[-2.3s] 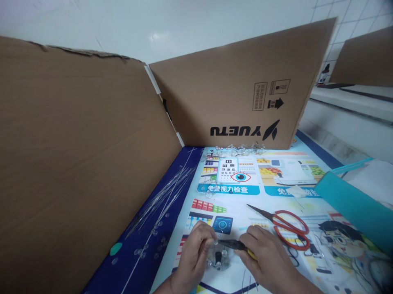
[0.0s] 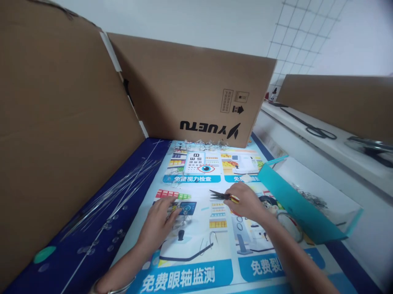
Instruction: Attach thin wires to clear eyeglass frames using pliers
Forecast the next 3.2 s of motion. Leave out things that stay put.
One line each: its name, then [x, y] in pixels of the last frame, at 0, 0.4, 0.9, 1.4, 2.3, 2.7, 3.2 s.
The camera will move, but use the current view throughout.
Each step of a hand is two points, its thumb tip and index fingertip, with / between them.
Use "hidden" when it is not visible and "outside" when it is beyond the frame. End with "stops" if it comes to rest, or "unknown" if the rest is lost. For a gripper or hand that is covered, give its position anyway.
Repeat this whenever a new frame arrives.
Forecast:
yellow-handled pliers: [225, 197] [214, 203] [212, 208] [211, 210] [217, 209] [214, 214] [213, 217]
thin bent wire: [204, 242] [204, 241] [204, 240] [204, 240] [197, 210] [196, 218] [196, 221]
left hand: [179, 209]/[178, 198] [198, 244]/[198, 241] [198, 244]/[200, 243] [196, 243]/[199, 244] [197, 205]/[194, 214] [197, 210]/[195, 217] [198, 211]/[194, 220]
right hand: [227, 201]/[227, 195] [217, 206]/[215, 200] [214, 210]/[212, 206] [213, 212]/[211, 208] [223, 208]/[217, 204] [221, 212]/[216, 208] [220, 213]/[215, 210]

